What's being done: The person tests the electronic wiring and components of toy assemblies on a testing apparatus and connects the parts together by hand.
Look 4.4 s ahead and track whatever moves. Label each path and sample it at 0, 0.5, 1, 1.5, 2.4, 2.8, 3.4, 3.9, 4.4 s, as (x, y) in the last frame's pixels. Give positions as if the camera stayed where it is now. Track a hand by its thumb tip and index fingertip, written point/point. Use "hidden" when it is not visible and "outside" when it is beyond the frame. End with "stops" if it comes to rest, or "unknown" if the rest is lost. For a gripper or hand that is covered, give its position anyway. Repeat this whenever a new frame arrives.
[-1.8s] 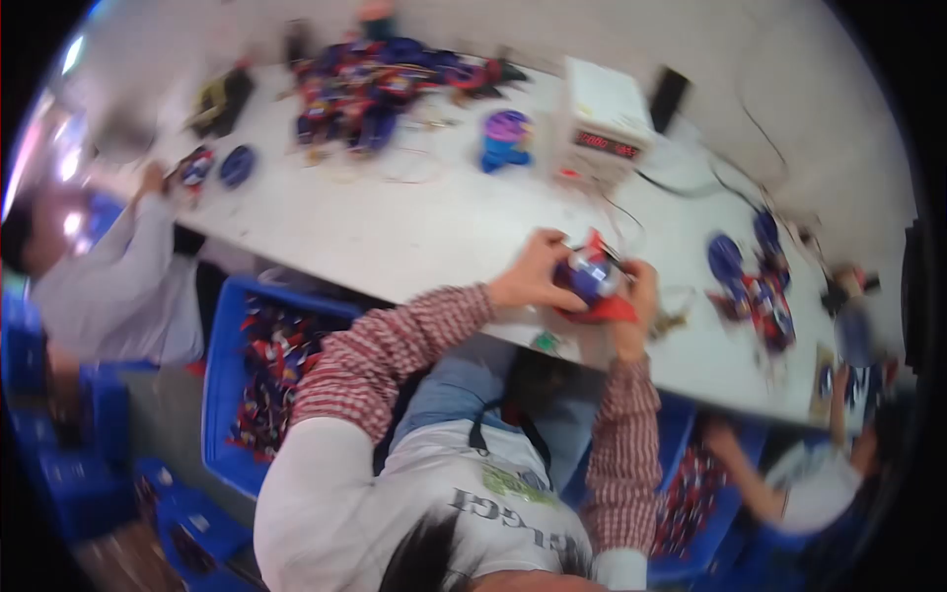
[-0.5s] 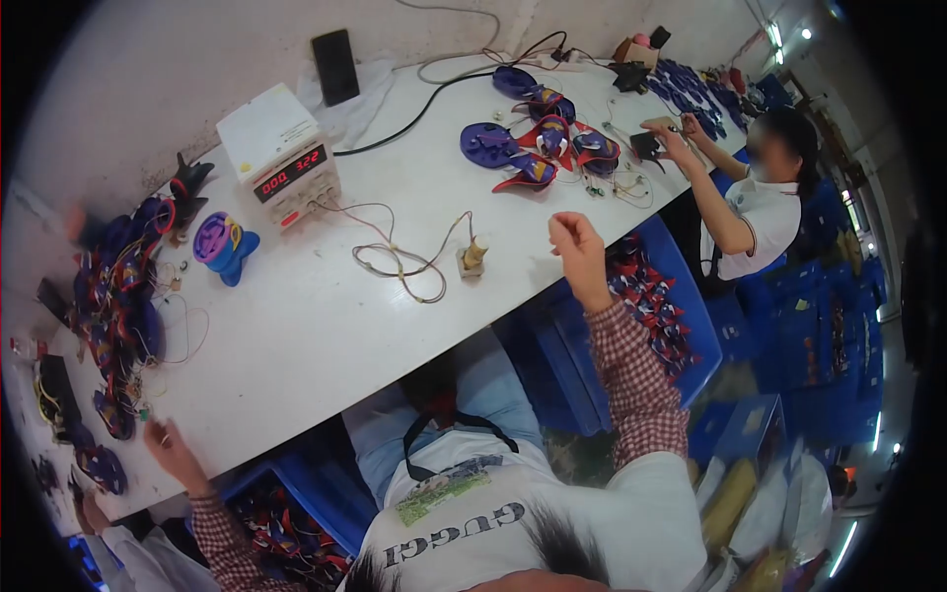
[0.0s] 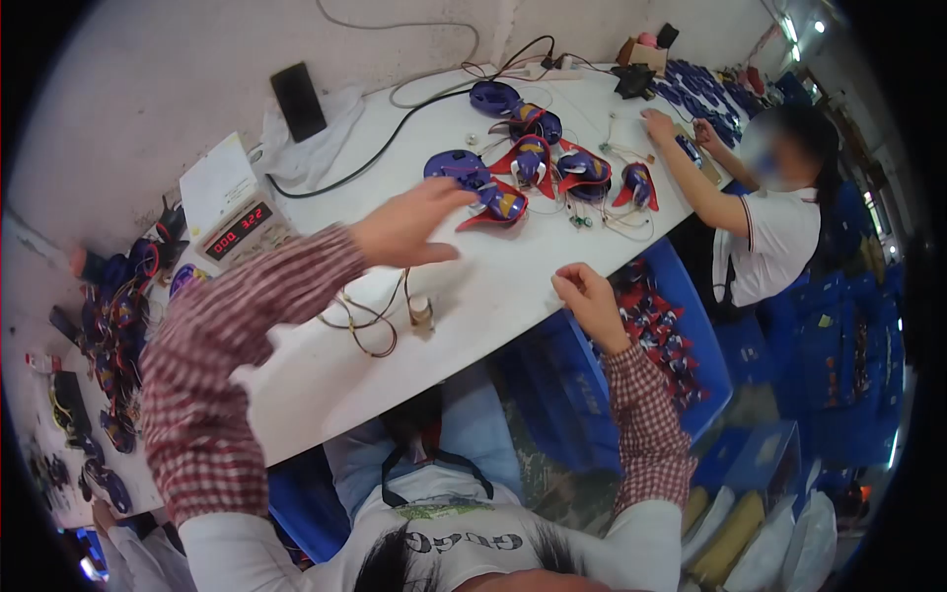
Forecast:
purple toy head with red collar and wiring: (500, 204) (485, 227) (398, 216) (308, 220) (287, 112) (157, 125) (158, 398) (199, 343) (198, 348)
round purple toy base: (454, 170) (454, 170) (454, 170) (435, 190) (569, 97) (550, 81) (350, 381) (325, 368) (319, 374)
left hand: (447, 253)/(469, 205) (466, 239)/(500, 212) (385, 243)/(418, 191) (296, 244)/(323, 186) (287, 140)/(288, 79) (159, 179)/(147, 78) (153, 425)/(138, 398) (203, 369)/(204, 356) (208, 382)/(206, 363)
right hand: (559, 282)/(557, 278) (551, 233)/(553, 222) (524, 219)/(532, 222) (427, 194)/(446, 165) (582, 94)/(576, 92) (590, 68)/(570, 66) (346, 363)/(339, 346) (308, 382)/(305, 367) (395, 339)/(411, 299)

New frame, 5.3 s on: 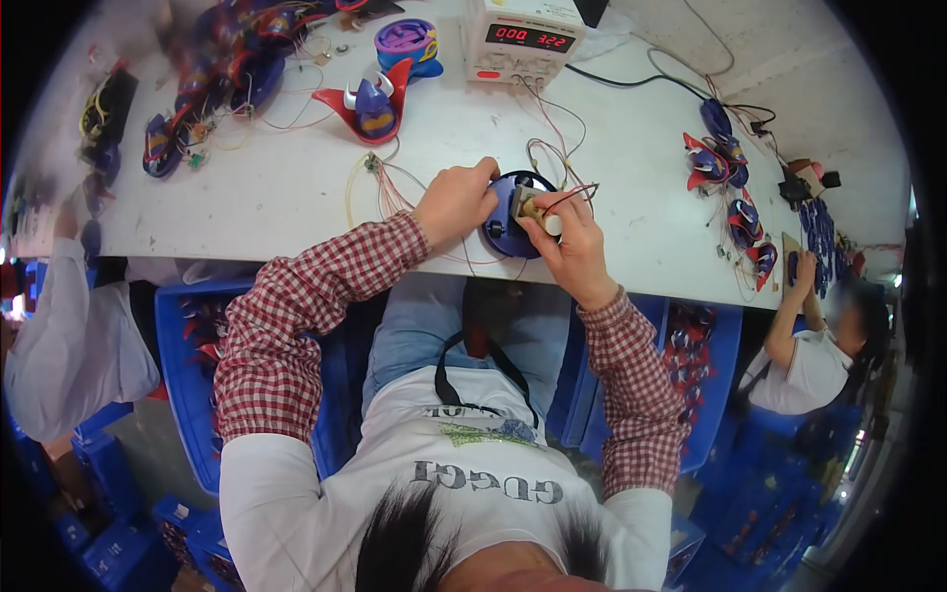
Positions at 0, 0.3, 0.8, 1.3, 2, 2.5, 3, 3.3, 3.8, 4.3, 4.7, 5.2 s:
left hand: (489, 193)/(489, 178) (489, 196)/(489, 181) (388, 256)/(384, 248) (399, 318)/(398, 313) (358, 277)/(353, 257) (336, 265)/(329, 249) (335, 231)/(330, 220) (338, 226)/(335, 217) (349, 237)/(346, 224) (368, 271)/(360, 245) (406, 300)/(407, 287) (402, 281)/(413, 287)
right hand: (529, 221)/(536, 203) (519, 229)/(524, 209) (532, 250)/(546, 228) (414, 256)/(415, 248) (385, 197)/(393, 178) (354, 175)/(373, 166) (356, 171)/(375, 169) (356, 171)/(376, 171) (370, 182)/(382, 157) (414, 259)/(410, 251) (417, 262)/(415, 257) (427, 267)/(421, 260)

